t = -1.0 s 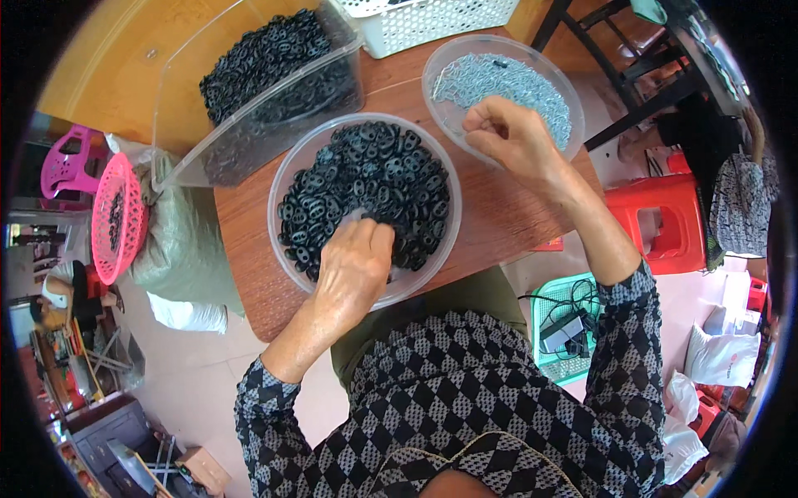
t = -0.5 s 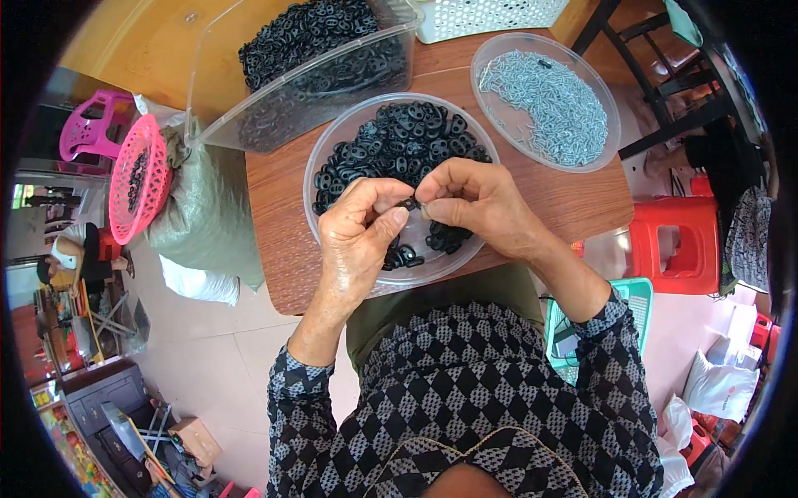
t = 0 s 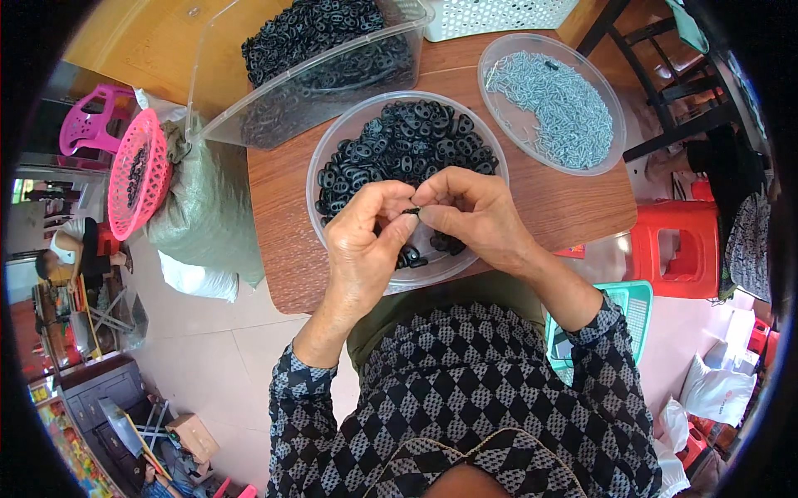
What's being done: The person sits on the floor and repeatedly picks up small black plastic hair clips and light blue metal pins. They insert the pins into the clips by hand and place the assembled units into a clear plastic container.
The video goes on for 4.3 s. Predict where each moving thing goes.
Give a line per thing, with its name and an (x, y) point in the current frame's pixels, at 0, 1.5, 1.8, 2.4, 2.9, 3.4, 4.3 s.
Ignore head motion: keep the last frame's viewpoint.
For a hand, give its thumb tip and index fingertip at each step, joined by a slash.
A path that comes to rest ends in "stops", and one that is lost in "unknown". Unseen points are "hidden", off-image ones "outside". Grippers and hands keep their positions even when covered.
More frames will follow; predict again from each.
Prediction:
small black plastic clip: (410, 212) hidden hidden hidden hidden (388, 207) (405, 212)
left hand: (411, 218)/(410, 192) (365, 195)/(365, 189) (360, 207)/(363, 199) (358, 210)/(358, 203) (369, 214)/(370, 205) (401, 206)/(397, 200) (406, 212)/(410, 200)
right hand: (426, 215)/(422, 204) (433, 208)/(431, 202) (439, 218)/(428, 213) (423, 224)/(420, 217) (420, 218)/(422, 212) (425, 219)/(429, 214) (432, 213)/(436, 215)

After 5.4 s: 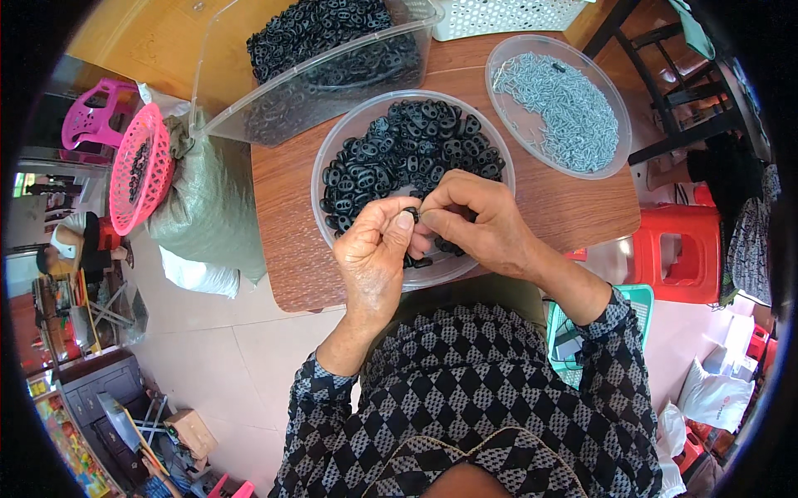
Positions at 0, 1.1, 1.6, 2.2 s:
small black plastic clip: (410, 214) (407, 215) (386, 212) (371, 208)
left hand: (408, 212)/(414, 205) (405, 221)/(413, 207) (387, 213)/(392, 200) (368, 206)/(375, 197)
right hand: (431, 219)/(437, 221) (423, 223)/(437, 224) (436, 190)/(433, 178) (423, 170)/(427, 167)

